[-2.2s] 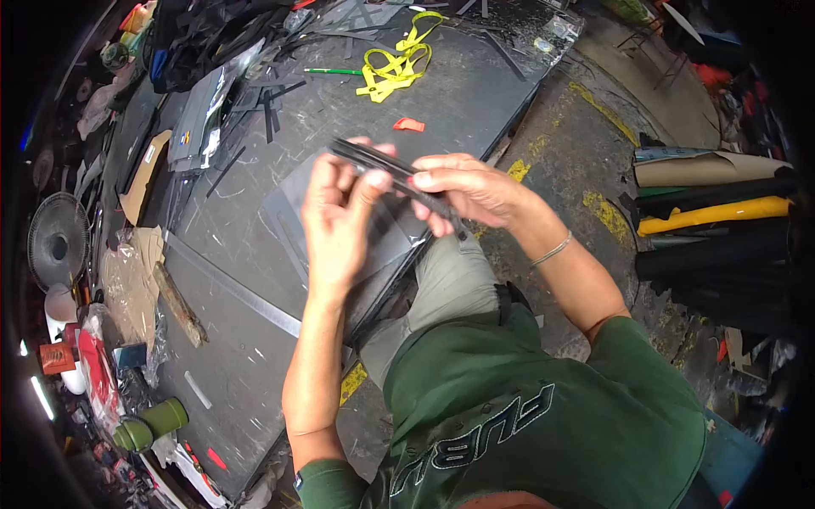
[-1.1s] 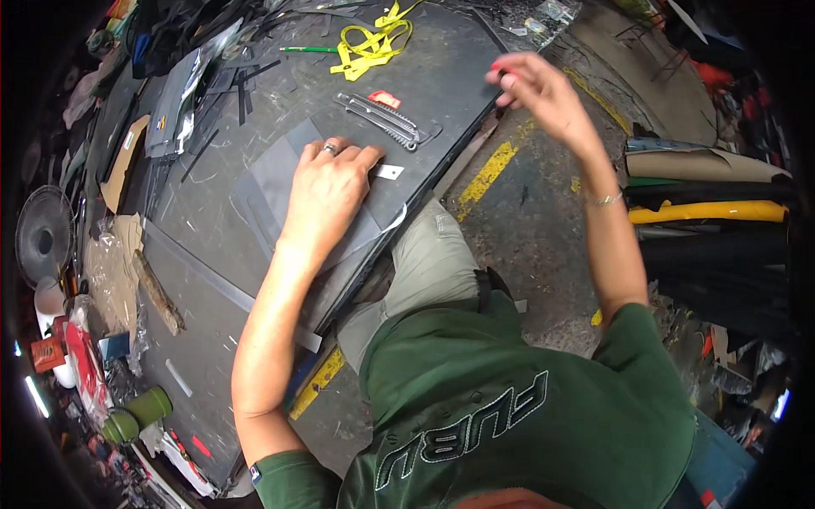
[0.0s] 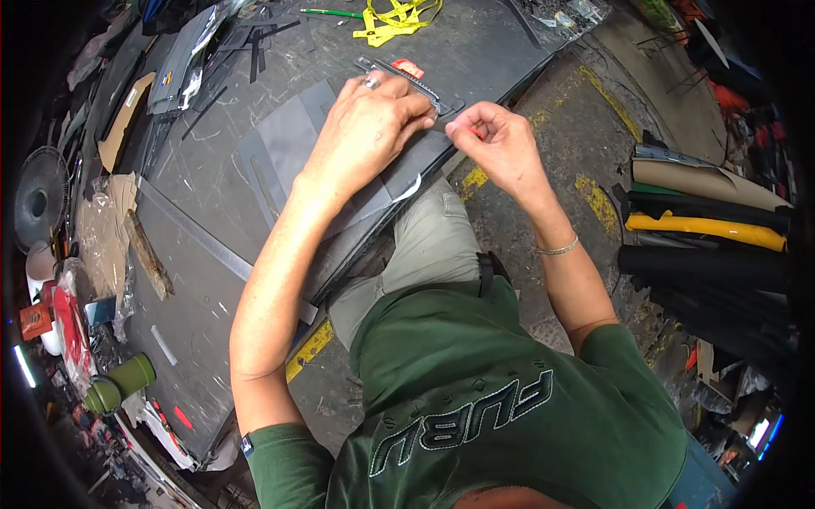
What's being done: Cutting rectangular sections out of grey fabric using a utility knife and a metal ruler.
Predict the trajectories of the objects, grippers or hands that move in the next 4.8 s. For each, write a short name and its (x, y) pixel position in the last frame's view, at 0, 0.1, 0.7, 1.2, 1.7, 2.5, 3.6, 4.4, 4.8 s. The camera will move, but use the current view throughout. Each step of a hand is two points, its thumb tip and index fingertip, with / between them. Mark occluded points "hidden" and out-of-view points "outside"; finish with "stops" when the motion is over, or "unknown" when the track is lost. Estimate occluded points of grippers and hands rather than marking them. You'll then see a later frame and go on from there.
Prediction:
metal utility knife: (414, 84) (410, 84) (398, 85) (321, 88) (272, 146) (283, 197) (233, 285) (221, 289) (236, 296)
snap-off knife blade: (445, 110) (450, 107) (514, 114) (407, 139) (401, 180) hidden hidden hidden hidden
red and black blade slider: (469, 129) (475, 134) (515, 169) hidden hidden (371, 185) hidden hidden hidden
orange knife end cap: (407, 67) (407, 67) (407, 67) (407, 67) (407, 67) (407, 67) (351, 120) (294, 279) (302, 298)
left hand: (436, 121)/(426, 110) (432, 93)/(423, 85) (414, 76)/(366, 53) (327, 42)/(346, 28) (232, 93)/(290, 62) (277, 134)/(325, 107) (214, 263)/(223, 246) (196, 283)/(206, 260) (211, 295)/(217, 268)
right hand: (455, 132)/(457, 132) (469, 123)/(469, 129) (527, 153)/(520, 162) (437, 180)/(438, 186) (434, 210)/(440, 218) (387, 195)/(378, 176) (359, 103)/(357, 94) (311, 296)/(309, 265) (311, 305)/(311, 283)

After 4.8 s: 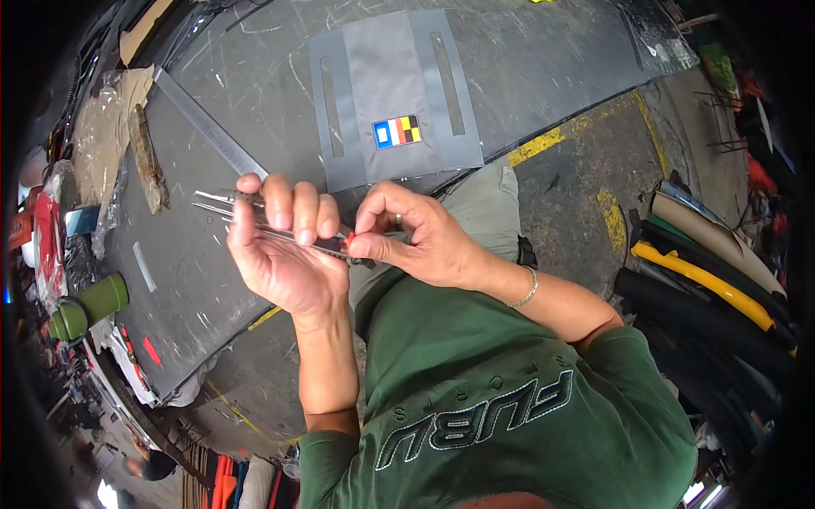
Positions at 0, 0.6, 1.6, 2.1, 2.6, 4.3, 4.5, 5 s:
metal utility knife: (280, 223) (462, 177) (589, 172) (587, 164) (577, 174) (519, 162) stops
orange knife end cap: (352, 241) (474, 250) hidden hidden hidden hidden hidden hidden
long metal ruler: (223, 143) (267, 178) (504, 93) (514, 96) (526, 112) (439, 128) (437, 132) (435, 136)
grey fabric panel with flag patch: (392, 98) (392, 98) (382, 100) (284, 67) (377, 94) (394, 95) stops
left hand: (231, 215)/(250, 180) (345, 282)/(335, 251) (408, 159)/(409, 125) (294, 76)/(268, 55) (407, 125)/(383, 73) unknown
right hand: (357, 252)/(363, 225) (463, 208)/(448, 194) (557, 187)/(557, 123) (567, 181)/(564, 140) (553, 188)/(561, 138) (498, 164)/(488, 184) stops

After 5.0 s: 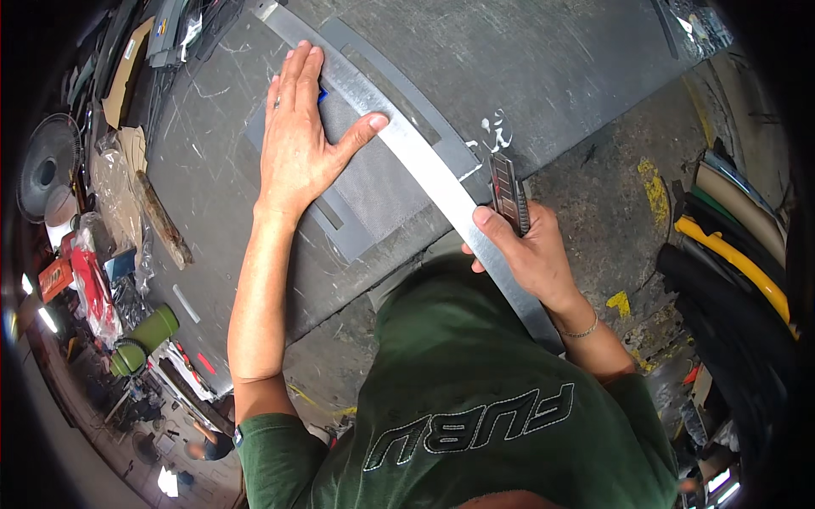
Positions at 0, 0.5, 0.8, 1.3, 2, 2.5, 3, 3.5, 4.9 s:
metal utility knife: (509, 199) (515, 199) (519, 203) (522, 205) (518, 196) (519, 194) (527, 196) (527, 196) (516, 141)
long metal ruler: (424, 165) (423, 158) (414, 144) (412, 142) (429, 156) (435, 166) (435, 167) (437, 164) (444, 166)
right hand: (480, 207)/(476, 223) (483, 210)/(480, 225) (488, 208)/(485, 228) (491, 209)/(487, 229) (494, 208)/(499, 220) (484, 208)/(489, 214) (484, 209)/(488, 221) (486, 209)/(490, 222) (530, 180)/(535, 110)

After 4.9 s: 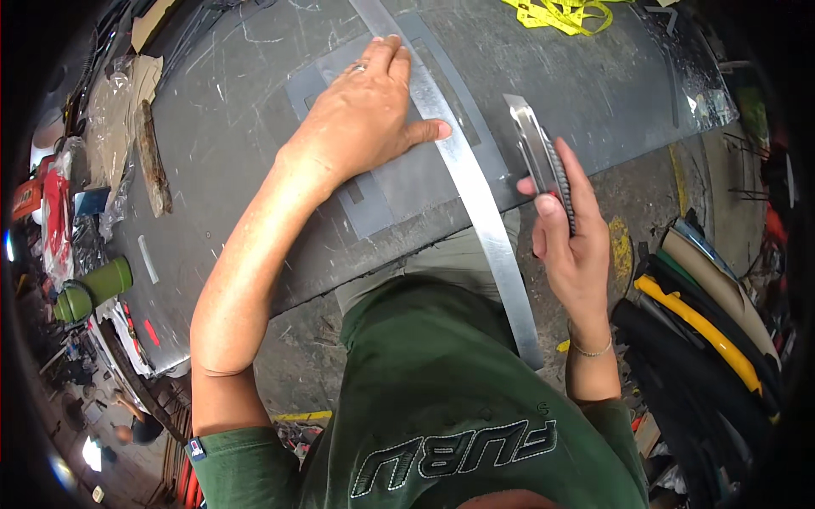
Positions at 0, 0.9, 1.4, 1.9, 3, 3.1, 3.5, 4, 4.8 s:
metal utility knife: (541, 162) (441, 76) (439, 75) (436, 73) (465, 118) (469, 126) (488, 160) (500, 181) (502, 168)
long metal ruler: (465, 172) (452, 147) (453, 153) (458, 159) (470, 172) (463, 169) (465, 175) (473, 181) (480, 201)
right hand: (547, 196)/(561, 141) (469, 118)/(459, 59) (466, 117)/(456, 60) (472, 106)/(449, 54) (493, 162)/(480, 97) (497, 173)/(483, 107) (517, 206)/(499, 142) (525, 236)/(513, 164) (540, 208)/(510, 152)

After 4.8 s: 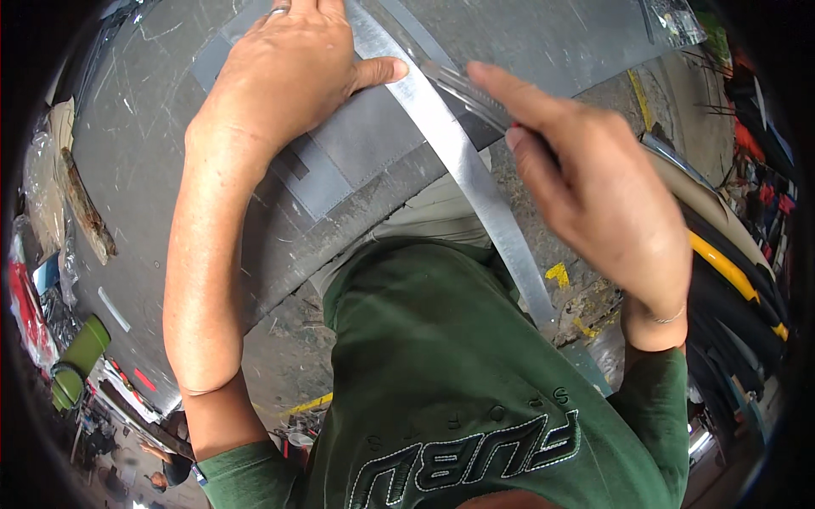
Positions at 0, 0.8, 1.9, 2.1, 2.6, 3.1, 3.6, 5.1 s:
metal utility knife: (476, 99) (593, 61) (410, 33) (411, 37) (411, 39) (413, 41) (417, 45) (413, 38)
left hand: (385, 63)/outside (391, 65)/outside (395, 78)/outside (400, 75)/outside (407, 75)/outside (412, 74)/outside (409, 75)/outside (416, 70)/outside
right hand: (531, 141)/(483, 78) (612, 101)/(611, 59) outside outside outside outside outside outside

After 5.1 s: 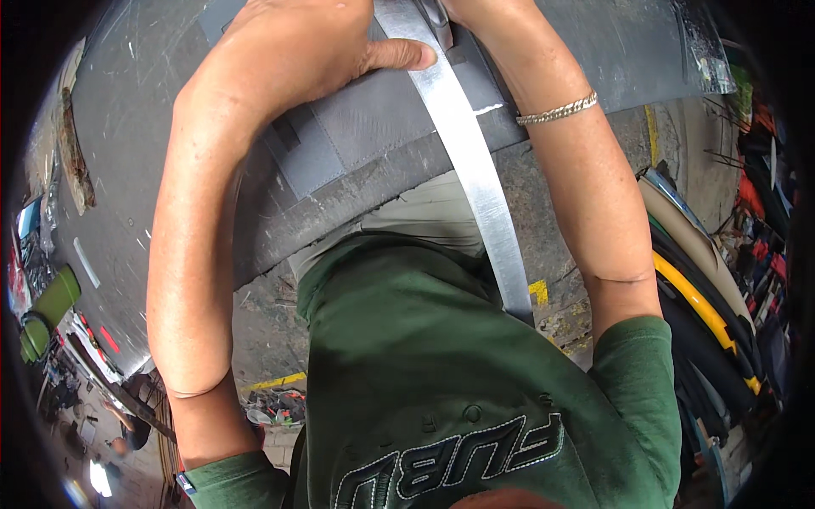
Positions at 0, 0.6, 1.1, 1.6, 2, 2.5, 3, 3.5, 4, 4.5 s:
metal utility knife: (437, 19) (501, 233) (612, 133) (679, 38) (525, 172) (434, 72) (427, 48) (407, 69) stops
orange knife end cap: hidden (495, 230) (609, 115) (545, 173) (465, 243) hidden hidden hidden hidden hidden
long metal ruler: (463, 140) (455, 106) (557, 68) (524, 13) stops
grey fabric panel with flag patch: (363, 92) (347, 45) (273, 117) (266, 126) stops
left hand: (432, 55)/outside (398, 68)/outside (243, 168)/(248, 83) (320, 131)/(337, 76) (313, 126)/(346, 82) (338, 132)/(353, 77) (345, 140)/(356, 80) unknown

